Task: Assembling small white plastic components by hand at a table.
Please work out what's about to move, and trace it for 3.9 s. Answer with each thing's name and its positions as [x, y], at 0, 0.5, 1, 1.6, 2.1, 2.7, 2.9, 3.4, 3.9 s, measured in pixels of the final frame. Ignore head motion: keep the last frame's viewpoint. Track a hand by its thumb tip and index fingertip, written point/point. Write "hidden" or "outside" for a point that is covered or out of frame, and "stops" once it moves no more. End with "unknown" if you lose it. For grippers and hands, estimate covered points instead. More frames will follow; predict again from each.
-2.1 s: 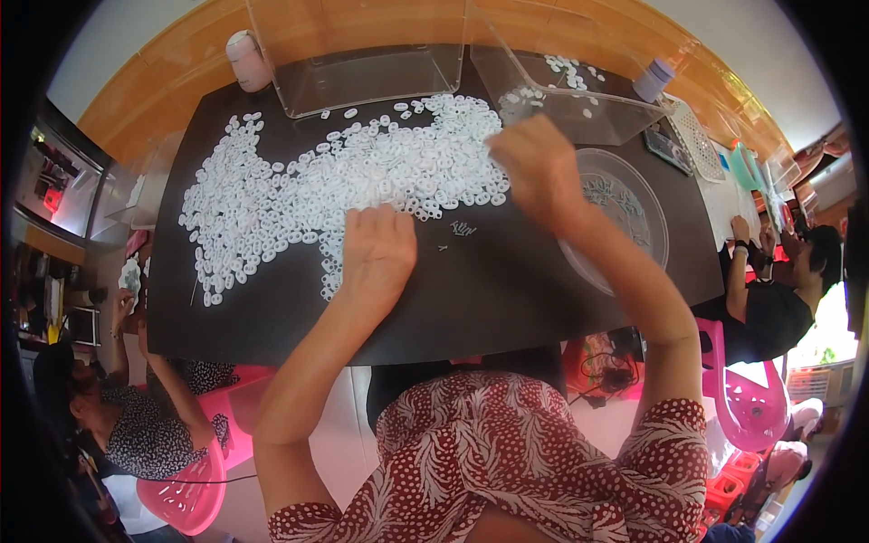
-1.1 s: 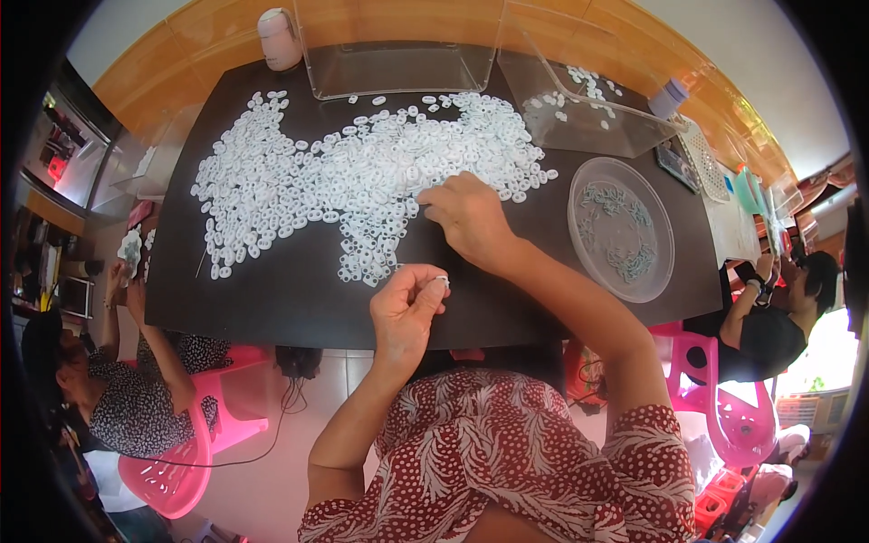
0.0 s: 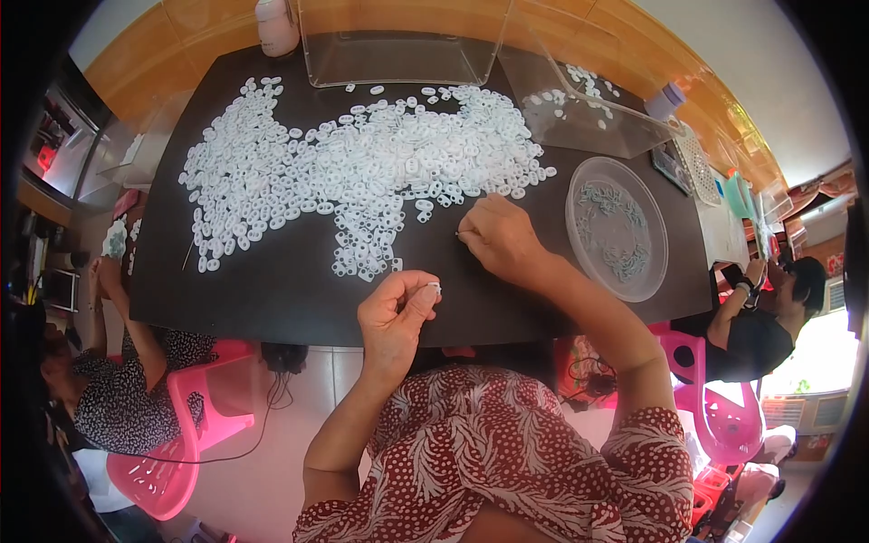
small white plastic insert: [434, 286] [438, 258] hidden hidden hidden [420, 254] [419, 256] [423, 261] [420, 266]
tiny metal spring: [459, 233] [444, 256] hidden hidden [464, 205] [437, 253] [432, 255] [432, 259] [428, 264]
left hand: [433, 287]/[434, 280] [436, 264]/[436, 252] [441, 253]/[439, 255] [448, 240]/[439, 248] [429, 228]/[425, 220] [424, 255]/[420, 241] [422, 262]/[417, 243] [427, 268]/[421, 250] [427, 271]/[418, 253]
right hand: [466, 234]/[470, 232] [454, 256]/[454, 258] [449, 249]/[448, 248] [449, 240]/[450, 236] [467, 212]/[467, 203] [444, 254]/[441, 241] [443, 256]/[439, 244] [440, 261]/[436, 248] [440, 266]/[437, 257]

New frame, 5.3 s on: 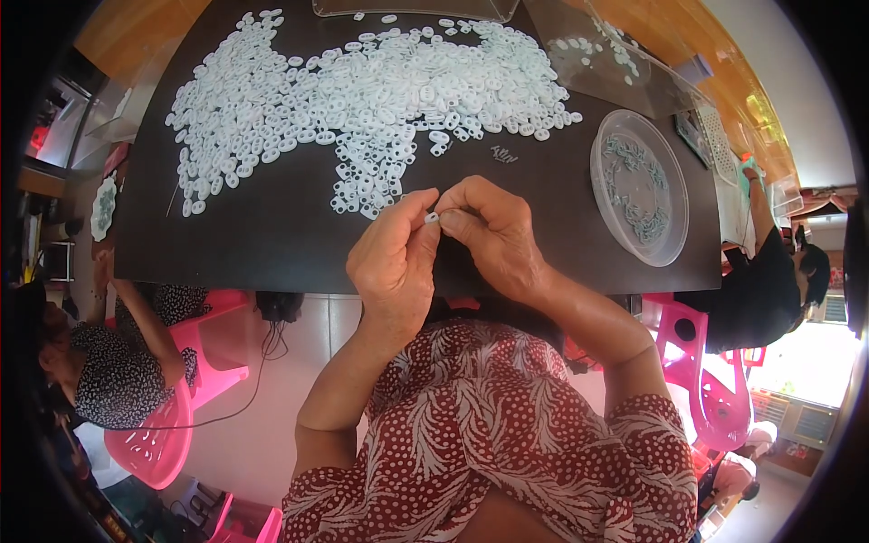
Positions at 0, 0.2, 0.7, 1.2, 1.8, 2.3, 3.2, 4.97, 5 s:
small white plastic insert: [430, 217] [422, 210] [428, 220] [414, 216] [408, 209] [424, 202] [419, 211] stops
white oval two-hole plastic shell: [439, 137] [439, 137] [439, 137] [434, 138] [433, 149] [448, 193] [440, 193] [428, 205] [428, 205]
left hand: [436, 221]/[427, 193] [427, 218]/[417, 192] [435, 226]/[429, 200] [418, 219]/[415, 198] [414, 211]/[409, 191] [429, 205]/[422, 182] [425, 217]/[416, 192] [415, 211]/[412, 186] [416, 211]/[412, 186]
right hand: [448, 216]/[447, 213] [445, 215]/[441, 210] [447, 218]/[448, 221] [444, 140]/[445, 139] [436, 159]/[438, 148] [451, 183]/[443, 195] [451, 197]/[441, 183] [436, 227]/[432, 194] [437, 226]/[433, 194]

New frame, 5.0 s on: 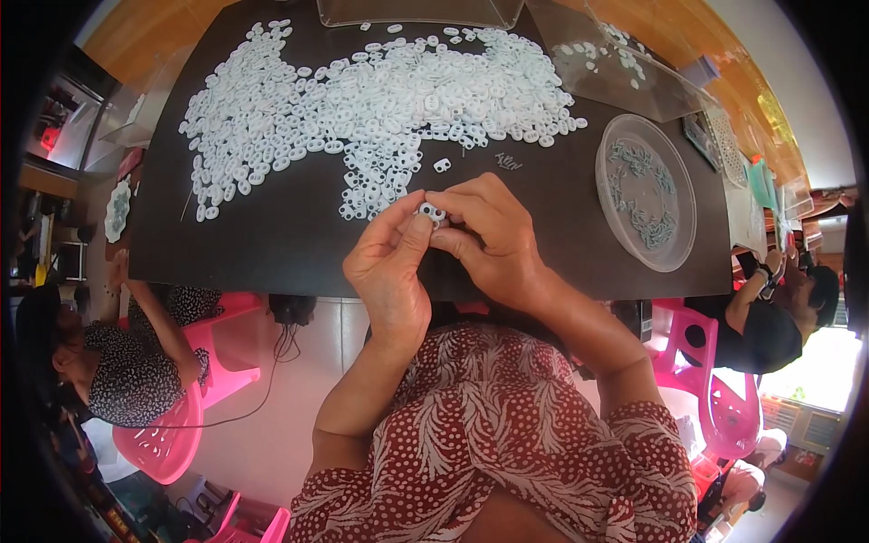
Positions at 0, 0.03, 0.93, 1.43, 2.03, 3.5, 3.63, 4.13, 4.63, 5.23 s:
small white plastic insert: [425, 216] [425, 215] [439, 228] [440, 231] [443, 234] hidden hidden hidden hidden hidden
white oval two-hole plastic shell: [432, 212] [432, 211] [438, 218] [439, 222] [443, 226] [437, 229] [437, 231] [506, 143] [640, 11] hidden
left hand: [419, 217]/[416, 193] [420, 218]/[417, 194] [429, 230]/[424, 199] [431, 235]/[423, 207] [431, 238]/[429, 214] [418, 230]/[423, 219] [418, 233]/[426, 223] [438, 191]/[437, 172] [448, 177]/[449, 176] [439, 213]/[437, 205]
right hand: [441, 233]/[435, 201] [441, 233]/[437, 201] [449, 235]/[449, 203] [449, 236]/[449, 209] [451, 240]/[452, 213] [447, 230]/[445, 210] [447, 233]/[444, 213] [516, 149]/[520, 141] [645, 10]/[643, 3] [479, 153]/[469, 154]

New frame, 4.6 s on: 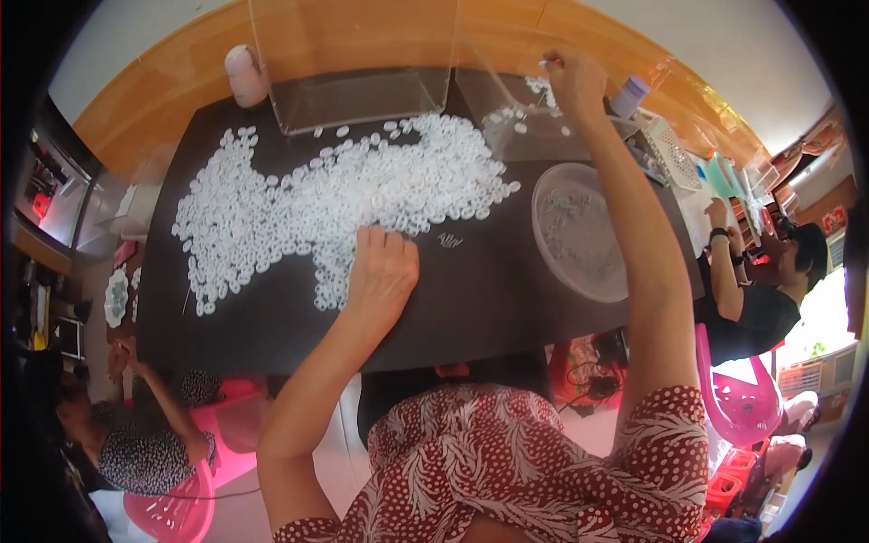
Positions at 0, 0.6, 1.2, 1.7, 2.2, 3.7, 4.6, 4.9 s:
left hand: [400, 260]/[401, 260] [392, 294]/[389, 288] [372, 291]/[371, 290] [376, 291]/[379, 285] [381, 301]/[383, 295] [380, 301]/[377, 285] stops
right hand: [549, 60]/[547, 53] [424, 235]/[415, 237] [408, 250]/[411, 248] [404, 291]/[400, 281] [397, 300]/[396, 290] [424, 231]/[422, 225] [404, 230]/[400, 222] [403, 237]/[399, 231]

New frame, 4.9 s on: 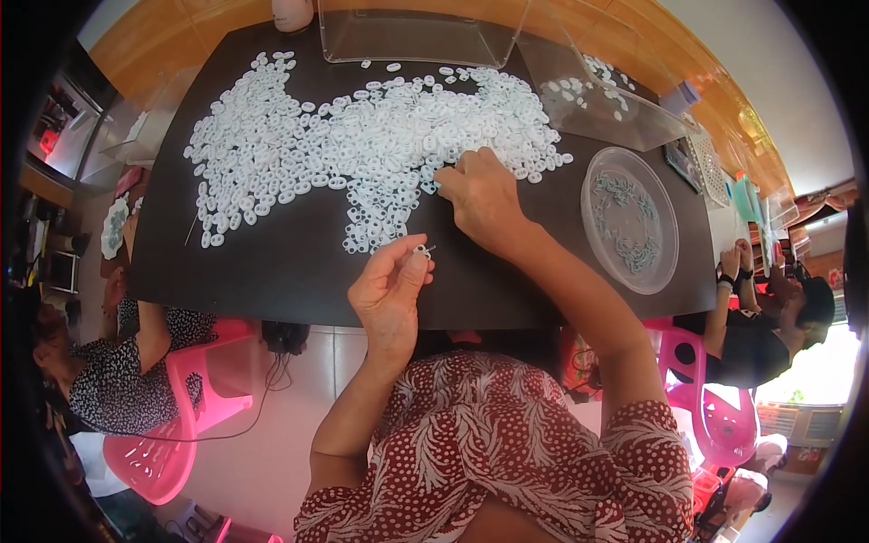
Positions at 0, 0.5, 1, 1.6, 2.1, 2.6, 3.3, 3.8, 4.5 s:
small white plastic insert: [421, 251] [423, 252] [421, 249] [420, 253] [417, 248] [425, 250] [437, 258] [436, 264] [441, 266]
white oval two-hole plastic shell: hidden [447, 197] [442, 229] [432, 234] [425, 244] [431, 244] [436, 247] [435, 256] [439, 257]
right hand: [448, 189]/[446, 182] [449, 200]/[450, 195] [448, 219]/[443, 229] [441, 230]/[431, 230] [441, 244]/[430, 240] [441, 252]/[435, 236] [442, 268]/[440, 238] [440, 271]/[441, 243] [445, 270]/[447, 247]

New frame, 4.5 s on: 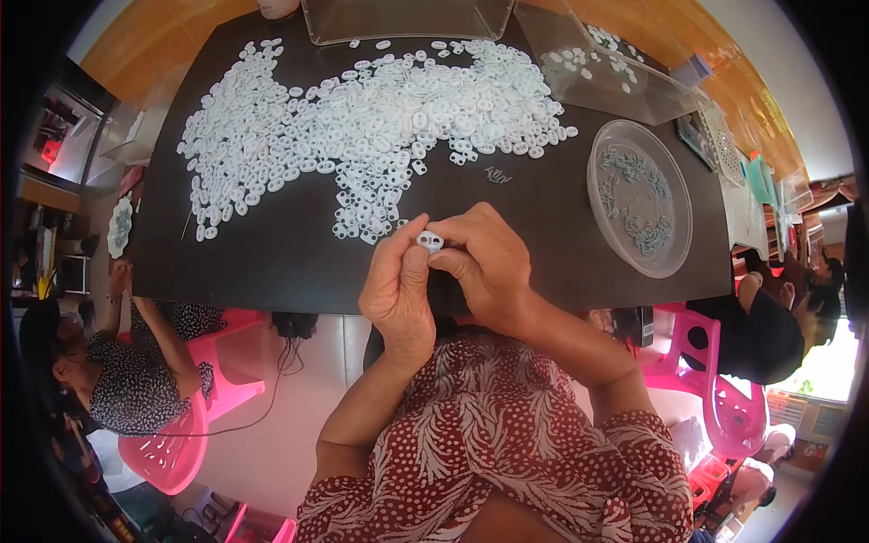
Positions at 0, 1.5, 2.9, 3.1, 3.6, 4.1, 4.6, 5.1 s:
small white plastic insert: [418, 167] [418, 167] hidden [453, 205] [451, 223] [450, 241] [441, 235] [442, 236]
left hand: [417, 246]/[416, 224] [417, 243]/[427, 239] [437, 195]/[441, 189] [446, 213]/[446, 199] [454, 241]/[443, 222] [438, 237]/[441, 231] [442, 237]/[440, 219] [443, 238]/[443, 222]
right hand: [438, 253]/[438, 229] [434, 249]/[440, 235] [507, 149]/[501, 142] [481, 192]/[480, 189] [464, 241]/[461, 247] [515, 186]/[516, 176] [510, 183]/[516, 184] [513, 189]/[520, 189]

